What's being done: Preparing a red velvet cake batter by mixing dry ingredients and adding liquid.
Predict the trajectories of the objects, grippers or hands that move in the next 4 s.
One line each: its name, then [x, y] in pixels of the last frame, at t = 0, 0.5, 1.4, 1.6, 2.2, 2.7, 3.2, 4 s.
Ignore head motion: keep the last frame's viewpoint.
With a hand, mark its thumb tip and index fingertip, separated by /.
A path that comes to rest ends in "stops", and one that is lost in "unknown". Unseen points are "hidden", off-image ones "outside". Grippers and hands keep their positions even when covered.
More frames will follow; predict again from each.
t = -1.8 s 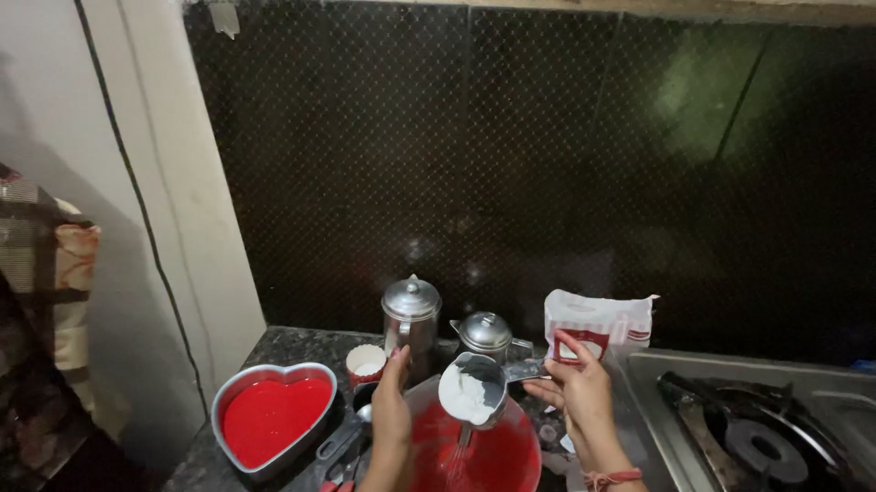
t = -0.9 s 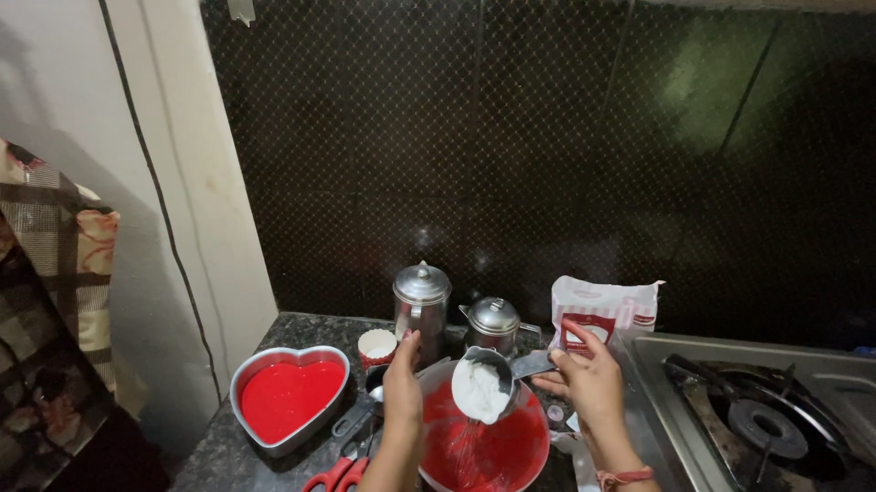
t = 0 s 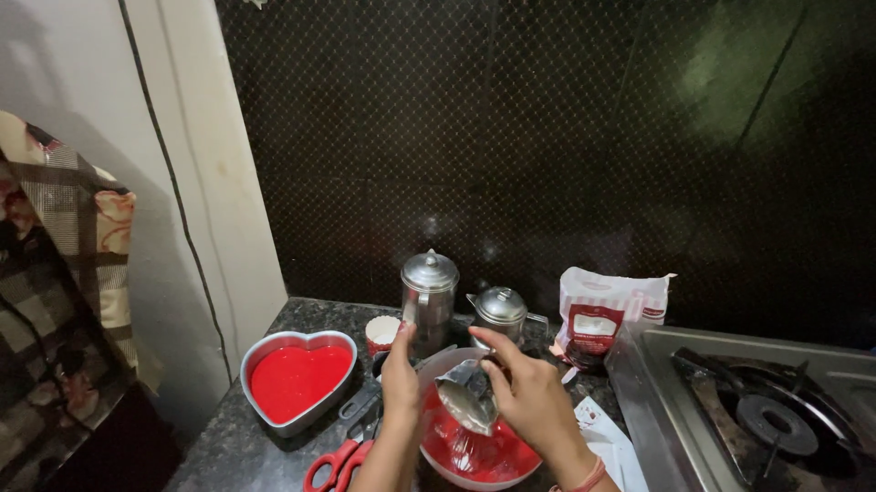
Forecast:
grey plastic measuring cup: [469, 396] [462, 390] [455, 397] [455, 394] [454, 375] [454, 385] [461, 373] [529, 333]
left hand: [402, 328]/[435, 324] [398, 331]/[422, 326] [397, 329]/[419, 323] [397, 329]/[418, 324] [395, 328]/[415, 324] [391, 328]/[418, 321] [393, 332]/[415, 326] [448, 285]/[464, 284]
right hand: [483, 364]/[476, 323] [476, 380]/[466, 350] [481, 429]/[468, 404] [488, 434]/[469, 407] [487, 430]/[471, 405] [488, 430]/[473, 407] [501, 391]/[500, 361] [616, 316]/[623, 297]

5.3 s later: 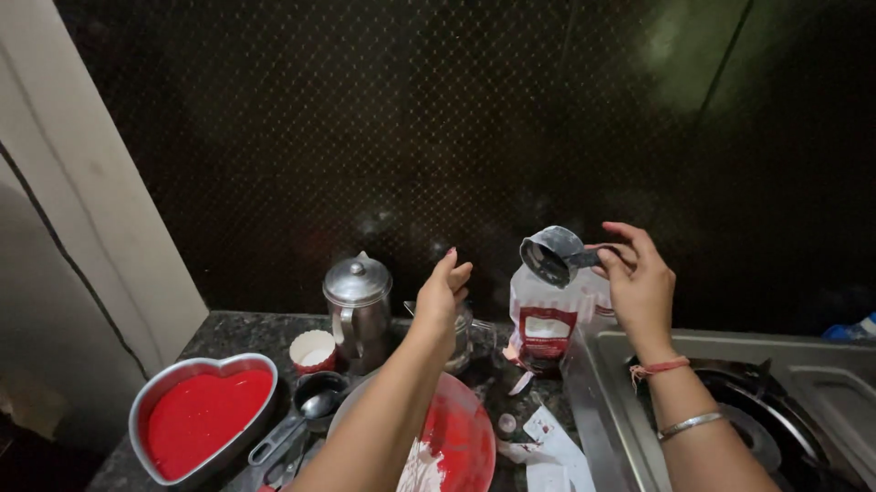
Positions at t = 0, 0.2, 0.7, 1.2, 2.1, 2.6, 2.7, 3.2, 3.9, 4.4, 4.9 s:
grey plastic measuring cup: [554, 256] [547, 260] [561, 258] [560, 246] [560, 275] [554, 292] [552, 293] [551, 298] [550, 283] [555, 273] [499, 303]
left hand: [449, 253]/[467, 260] [446, 253]/[465, 264] [503, 257]/[512, 263] [531, 273]/[527, 268] [528, 300]/[516, 264] [524, 314]/[520, 270] [523, 313]/[521, 270] [529, 317]/[528, 267] [522, 304]/[522, 270] [513, 289]/[504, 271] [371, 305]/[376, 295]
right hand: [603, 251]/[606, 225] [587, 265]/[589, 232] [623, 260]/[638, 234] [616, 253]/[627, 231] [596, 271]/[597, 246] [565, 294]/[567, 268] [565, 295]/[567, 266] [565, 298]/[569, 273] [616, 275]/[625, 263] [628, 268]/[642, 254] [576, 263]/[577, 241]

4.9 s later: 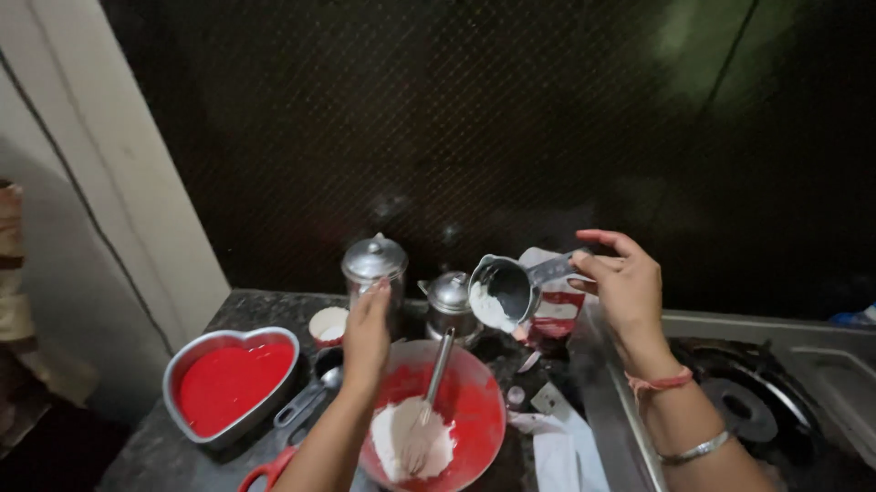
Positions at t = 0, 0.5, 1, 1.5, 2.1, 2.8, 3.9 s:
grey plastic measuring cup: [505, 291] [435, 358] [419, 367] [418, 369] [420, 384] [423, 386] [565, 239]
left hand: [383, 291]/[388, 283] [328, 344]/[349, 329] [330, 341]/[352, 327] [328, 343]/[351, 327] [329, 343]/[354, 327] [327, 338]/[352, 326] [450, 223]/[464, 236]
right hand: [579, 254]/[581, 234] [458, 356]/[445, 323] [432, 408]/[396, 384] [426, 409]/[396, 392] [443, 378]/[418, 352] [465, 342]/[454, 318] [623, 234]/[620, 216]

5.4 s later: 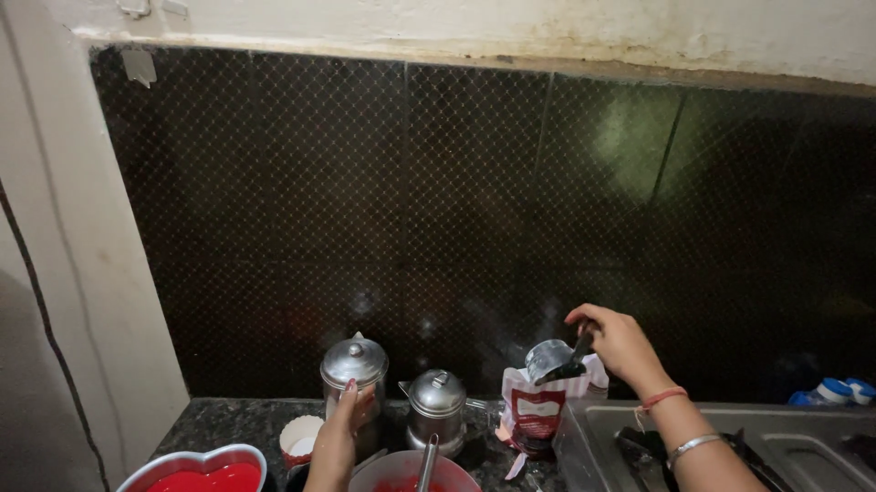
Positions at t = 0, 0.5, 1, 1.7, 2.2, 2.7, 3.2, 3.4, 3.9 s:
grey plastic measuring cup: [553, 362] [548, 349] [537, 371] [544, 375] [537, 369] stops
steel wire whisk: [427, 471] [427, 471] [427, 471] [427, 471] [427, 471] outside outside outside outside
translucent plastic mixing bowl: [416, 480] [416, 480] [416, 480] [416, 480] [416, 480] [416, 480] outside outside outside
left hand: [347, 381]/[368, 390] [346, 389]/[369, 394] [351, 396]/[373, 401] [345, 400]/[369, 403] [340, 402]/[366, 405] [318, 471]/[328, 460] [322, 489]/[329, 475] outside/[328, 477] outside/[333, 478]
right hand: [591, 328]/[573, 321] [594, 315]/[581, 303] [569, 346]/[545, 333] [583, 353]/[557, 331] [549, 338]/[537, 319] [423, 435]/[444, 441] [380, 478]/[378, 461] [385, 488]/[388, 462] outside

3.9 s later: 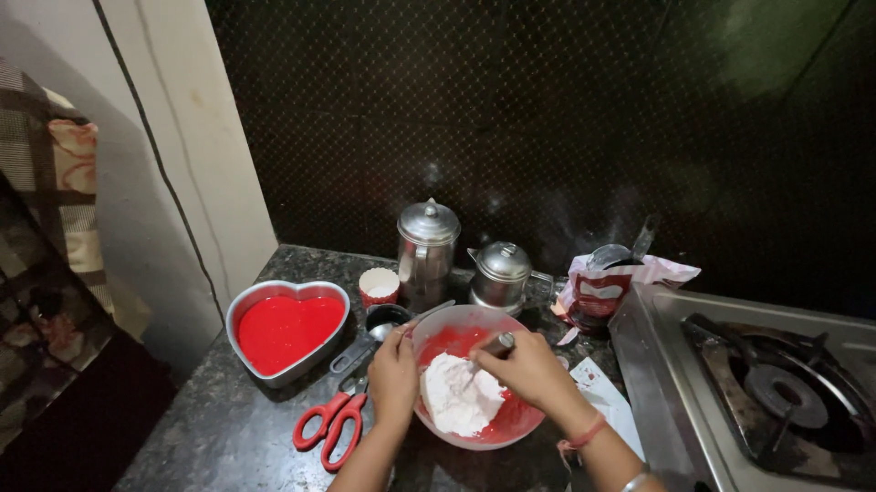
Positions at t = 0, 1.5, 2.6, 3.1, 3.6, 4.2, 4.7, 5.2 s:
steel wire whisk: [478, 365] [494, 398] [417, 384] [452, 409] [461, 365] [440, 386] [426, 354] [401, 342]
translucent plastic mixing bowl: [478, 379] [470, 387] [449, 389] [458, 384] [457, 385] [454, 382] [462, 390] [465, 389]
left hand: [405, 335]/[412, 322] [406, 366]/[401, 340] [434, 450]/[410, 347] [443, 450]/[425, 353] [438, 453]/[422, 348] [439, 450]/[420, 346] [417, 385]/[418, 347] [418, 383]/[420, 345]
right hand: [472, 355]/[477, 355] [510, 389]/[502, 386] [472, 401]/[467, 386] [484, 411]/[490, 411] [508, 360]/[508, 366] [469, 390]/[473, 396] [487, 362]/[489, 351] [465, 346]/[466, 334]

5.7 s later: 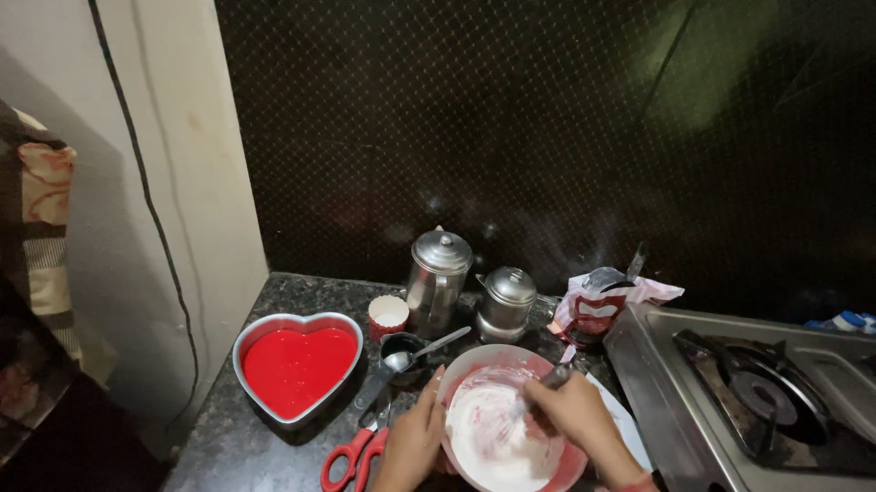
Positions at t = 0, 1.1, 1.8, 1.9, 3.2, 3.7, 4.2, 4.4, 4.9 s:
steel wire whisk: [524, 405] [483, 388] [506, 407] [512, 422] [568, 383] [503, 384] [497, 398] [522, 424] [537, 410]
right hand: [527, 387]/[532, 409] [486, 382]/[483, 378] [521, 384]/[511, 399] [521, 397]/[516, 412] [571, 366]/[576, 373] [499, 371]/[500, 383] [495, 390]/[492, 391] [515, 413]/[521, 424] [537, 396]/[548, 412]

